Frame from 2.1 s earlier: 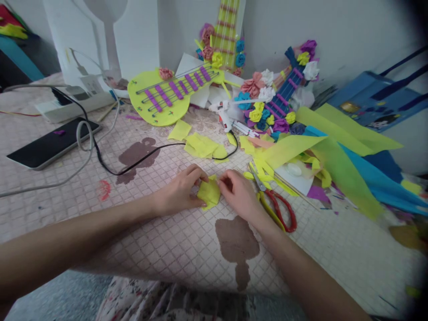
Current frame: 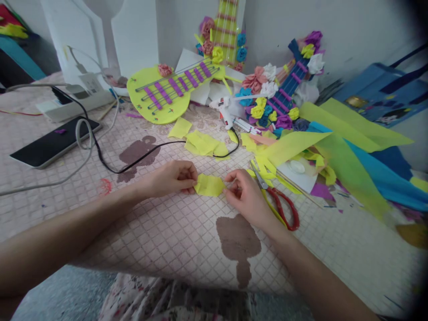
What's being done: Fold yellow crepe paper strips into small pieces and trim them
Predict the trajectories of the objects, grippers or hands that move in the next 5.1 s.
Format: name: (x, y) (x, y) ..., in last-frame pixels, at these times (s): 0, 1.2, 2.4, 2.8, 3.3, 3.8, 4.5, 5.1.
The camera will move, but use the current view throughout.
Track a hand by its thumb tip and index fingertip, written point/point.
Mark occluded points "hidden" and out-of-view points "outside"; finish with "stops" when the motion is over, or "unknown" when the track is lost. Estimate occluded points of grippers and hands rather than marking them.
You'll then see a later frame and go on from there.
left hand: (199, 186)/(196, 182) (200, 188)/(202, 189) (195, 184)/(197, 187) (196, 187)/(197, 189) (197, 186)/(196, 188) (197, 187)/(196, 188) (197, 185)/(195, 188) (195, 185)/(199, 186)
right hand: (227, 191)/(227, 183) (226, 194)/(222, 195) (223, 194)/(221, 195) (223, 195)/(221, 195) (223, 193)/(223, 195) (222, 193)/(223, 195) (223, 193)/(223, 195) (223, 193)/(219, 191)

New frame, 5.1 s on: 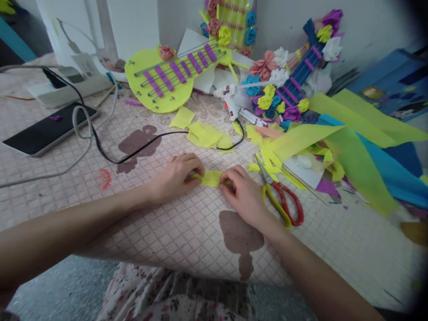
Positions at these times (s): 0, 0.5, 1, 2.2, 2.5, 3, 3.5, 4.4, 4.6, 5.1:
left hand: (198, 178)/(201, 179) (205, 182)/(205, 176) (198, 179)/(203, 174) (201, 178)/(205, 172) (216, 172)/(214, 164) (219, 162)/(212, 166) (220, 168)/(214, 171) (209, 170)/(206, 169) (206, 169)/(205, 168) (197, 181)/(200, 182)
right hand: (226, 186)/(222, 185) (218, 184)/(221, 183) (223, 184)/(224, 182) (229, 180)/(229, 180) (228, 180)/(228, 179) (218, 179)/(221, 178) (220, 178)/(224, 179) (223, 187)/(224, 173) (224, 185)/(226, 173) (230, 189)/(226, 187)

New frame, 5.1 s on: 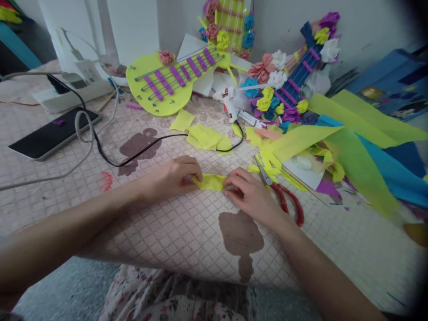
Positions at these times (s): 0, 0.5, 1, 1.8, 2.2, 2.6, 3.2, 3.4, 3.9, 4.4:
left hand: (196, 184)/(200, 184) (198, 183)/(203, 183) (198, 182)/(201, 185) (199, 179)/(200, 183) (200, 179)/(200, 182) (200, 178)/(197, 181) (200, 179)/(198, 181) (199, 178)/(202, 180) (201, 180)/(202, 174) (201, 178)/(207, 180)
right hand: (229, 191)/(225, 189) (227, 186)/(222, 187) (228, 188)/(226, 189) (227, 186)/(226, 188) (227, 185)/(226, 187) (226, 185)/(227, 188) (227, 185)/(227, 186) (227, 186)/(224, 186) (224, 184)/(226, 180) (222, 188)/(221, 183)

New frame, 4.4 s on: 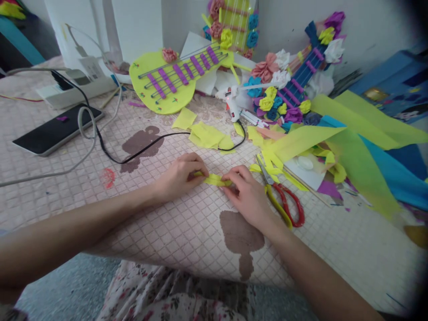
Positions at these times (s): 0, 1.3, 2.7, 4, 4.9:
left hand: (203, 177)/(209, 179) (204, 180)/(209, 177) (209, 181)/(217, 180) (204, 168)/(200, 171) (200, 167)/(201, 168)
right hand: (223, 187)/(222, 182) (229, 183)/(224, 183) (228, 184)/(218, 177) (228, 179)/(228, 183) (227, 179)/(227, 180)

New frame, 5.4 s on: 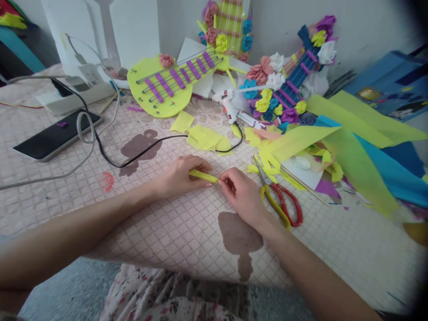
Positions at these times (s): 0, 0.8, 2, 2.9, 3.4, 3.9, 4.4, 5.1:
yellow crepe paper piece: (204, 177) (205, 177) (207, 176) (207, 175) (205, 181) (210, 176) (208, 175) (235, 182)
left hand: (210, 185)/(210, 172) (211, 179)/(208, 179) (208, 175)/(204, 176) (208, 176)/(204, 177) (211, 182)/(209, 183) (204, 174)/(203, 171) (204, 167)/(206, 169) (226, 179)/(221, 182)
right hand: (222, 181)/(222, 185) (216, 183)/(217, 185) (220, 180)/(221, 188) (218, 181)/(219, 186) (213, 187)/(215, 183) (221, 181)/(222, 184) (222, 181)/(224, 185) (259, 188)/(256, 185)

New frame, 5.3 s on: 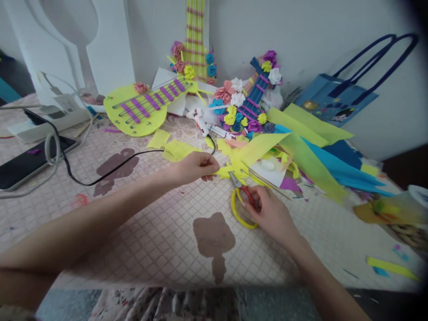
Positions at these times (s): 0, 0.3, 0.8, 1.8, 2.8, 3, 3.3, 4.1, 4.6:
yellow crepe paper piece: (224, 170) (233, 171) (236, 174) hidden hidden hidden hidden hidden hidden
scissors with red and yellow handles: (243, 199) (243, 198) (262, 190) (238, 192) (241, 195) stops
yellow crepe paper piece: (179, 151) (179, 151) (179, 151) (178, 150) (189, 183) (190, 182) (189, 187) (186, 188) (185, 189)
left hand: (220, 170)/(216, 173) (228, 169)/(227, 171) (222, 174)/(224, 172) (189, 168)/(191, 170) (178, 195)/(181, 185) (175, 193)/(183, 189) (179, 194)/(179, 196) (176, 198)/(176, 201) (176, 200)/(175, 202)
right hand: (245, 202)/(250, 196) (242, 203)/(246, 191) (258, 197)/(269, 185) (230, 195)/(230, 187) (195, 194)/(192, 198) (196, 194)/(192, 197) (192, 199)/(188, 201) (198, 199)/(189, 201) (194, 203)/(190, 203)

